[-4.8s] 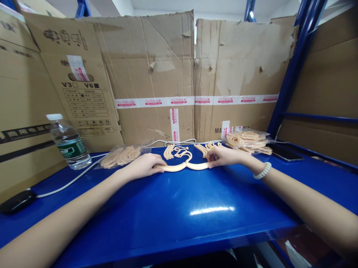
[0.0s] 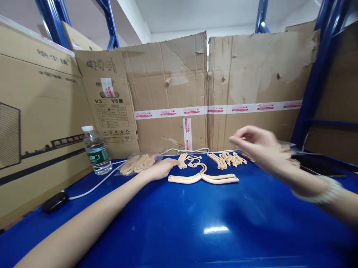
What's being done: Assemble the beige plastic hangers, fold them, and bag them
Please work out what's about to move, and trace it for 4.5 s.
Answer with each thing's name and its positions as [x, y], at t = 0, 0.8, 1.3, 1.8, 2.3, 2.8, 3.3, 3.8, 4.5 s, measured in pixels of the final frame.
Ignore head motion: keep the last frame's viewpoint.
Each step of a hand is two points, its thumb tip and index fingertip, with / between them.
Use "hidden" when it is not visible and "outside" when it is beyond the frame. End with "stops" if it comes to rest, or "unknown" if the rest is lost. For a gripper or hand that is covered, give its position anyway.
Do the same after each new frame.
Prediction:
beige hanger hook: [191, 158] [191, 148] [209, 166] [209, 170] [210, 176] [210, 171] stops
beige hanger arm: [180, 161] [176, 165] [184, 151] [194, 176] [196, 187] [185, 177] [185, 185] [186, 190] [185, 183]
left hand: [171, 167]/[181, 166] [176, 167]/[178, 170] [189, 159]/[189, 159] [199, 188]/[193, 187] [202, 188]/[197, 170] [197, 184]/[190, 179] [199, 191]/[190, 191] [199, 193]/[193, 199] [200, 189]/[195, 187]
right hand: [228, 138]/[229, 138] [194, 154]/[197, 154] [209, 173]/[213, 170] [204, 186]/[209, 180] [203, 192]/[207, 185] [207, 189]/[208, 184] [209, 186]/[210, 186] [209, 188]/[211, 187] [206, 188]/[211, 186]

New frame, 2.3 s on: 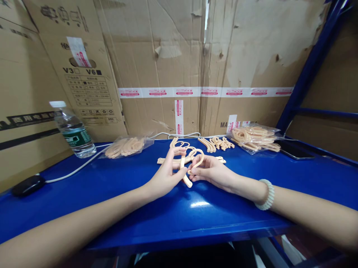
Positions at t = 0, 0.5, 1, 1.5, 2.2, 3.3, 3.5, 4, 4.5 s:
beige hanger hook: [198, 157] [199, 152] [197, 153] [197, 155] [199, 154] [184, 155] stops
beige hanger arm: [183, 168] [173, 159] [173, 166] [173, 171] [173, 164] [174, 158] stops
left hand: [190, 169]/[186, 152] [185, 165]/[178, 160] [187, 171]/[177, 171] [186, 173]/[180, 179] [188, 170]/[182, 167] [194, 173]/[187, 167] [195, 173]/[188, 169] stops
right hand: [191, 172]/[195, 166] [194, 169]/[196, 165] [197, 166]/[198, 167] [196, 168]/[198, 168] [193, 168]/[199, 166] [208, 151]/[203, 151] [208, 149]/[205, 152] [215, 133]/[211, 134] [203, 152]/[202, 141]

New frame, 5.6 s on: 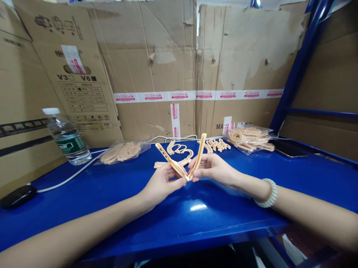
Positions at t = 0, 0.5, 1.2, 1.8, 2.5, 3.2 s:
beige hanger hook: [181, 167] [179, 164] [189, 154] [192, 142] [190, 156] [190, 155]
beige hanger arm: [171, 162] [170, 162] [169, 158] [171, 157] [173, 171] [172, 170]
beige hanger arm: [199, 157] [202, 158] [206, 157] [205, 162] [203, 169] [203, 168]
left hand: [190, 181]/[187, 174] [189, 181]/[184, 173] [187, 176]/[182, 169] [164, 153]/[162, 150] [161, 169]/[160, 172] [163, 169]/[160, 167]
right hand: [192, 176]/[189, 169] [192, 179]/[193, 173] [191, 174]/[193, 170] [217, 160]/[215, 161] [216, 168]/[214, 168] [214, 167]/[207, 157]

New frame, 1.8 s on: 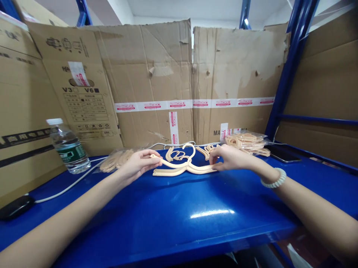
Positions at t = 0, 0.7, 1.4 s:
beige hanger hook: [190, 149] [188, 162] [188, 161]
beige hanger arm: [169, 165] [171, 178] [171, 177]
beige hanger arm: [202, 168] [201, 176] [201, 175]
left hand: [162, 160]/[160, 157] [159, 176]/[158, 179] [161, 176]/[158, 175]
right hand: [214, 166]/[212, 167] [213, 174]/[212, 175] [211, 174]/[205, 164]

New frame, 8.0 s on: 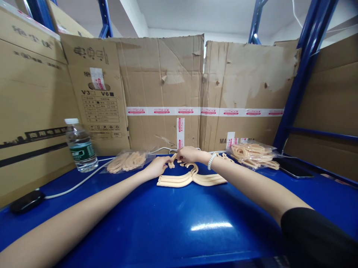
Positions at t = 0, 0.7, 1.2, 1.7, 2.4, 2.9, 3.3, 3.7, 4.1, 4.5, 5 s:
beige hanger hook: [182, 161] [191, 149] [194, 165] [207, 156] [199, 170] [198, 171] [199, 173] [196, 176] [191, 175] [187, 172] [182, 176]
beige hanger arm: [171, 162] [168, 162] [183, 160] [178, 176] [174, 183] [174, 185] [174, 185] [175, 182] [175, 180] stops
left hand: [165, 166]/[174, 164] [168, 166]/[169, 168] [185, 169]/[187, 171] [191, 187]/[183, 181] [190, 185]/[181, 187] [191, 190]/[182, 192] [193, 191]/[183, 192] [195, 193]/[188, 177] [196, 195]/[189, 179] [197, 190]/[187, 178] [196, 191]/[188, 179]
right hand: [183, 160]/[179, 162] [191, 145]/[190, 147] [200, 164]/[196, 165] [201, 170]/[204, 166] [195, 182]/[194, 182] [192, 185]/[196, 183] [191, 188]/[195, 184] [190, 190]/[191, 187] [192, 186]/[196, 185] [216, 163]/[212, 164] [211, 166]/[209, 170]

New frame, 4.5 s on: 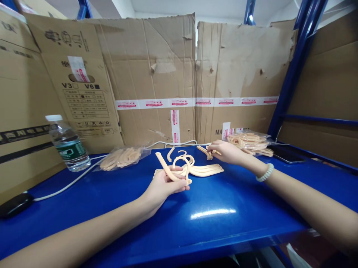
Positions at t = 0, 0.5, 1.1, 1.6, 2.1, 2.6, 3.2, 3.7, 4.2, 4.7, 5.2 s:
beige hanger hook: [181, 165] [176, 169] [176, 169] [177, 166] [176, 172] [176, 173] [177, 167] [182, 144] [187, 164] stops
beige hanger arm: [169, 172] [167, 171] [166, 170] [167, 170] [167, 171] [168, 171] [168, 170] [160, 156] [174, 179] stops
beige hanger arm: [204, 151] [203, 152] hidden [191, 160] [197, 164] [199, 166] [203, 164] [208, 161] [206, 177] [206, 181] [206, 180]
left hand: [191, 182]/[182, 170] [191, 183]/[183, 172] [189, 185]/[187, 182] [189, 184]/[187, 179] [190, 186]/[181, 179] [192, 190]/[184, 181] [190, 186]/[181, 179] [172, 158]/[167, 157] [168, 181]/[167, 180] stops
right hand: [211, 154]/[207, 155] [207, 157]/[205, 161] [199, 154]/[194, 155] [194, 172]/[193, 155] [191, 182]/[189, 171] [192, 188]/[191, 177] [188, 186]/[192, 176] [210, 162]/[206, 158] [215, 174]/[213, 173] [217, 178]/[217, 177] [214, 180]/[212, 171]

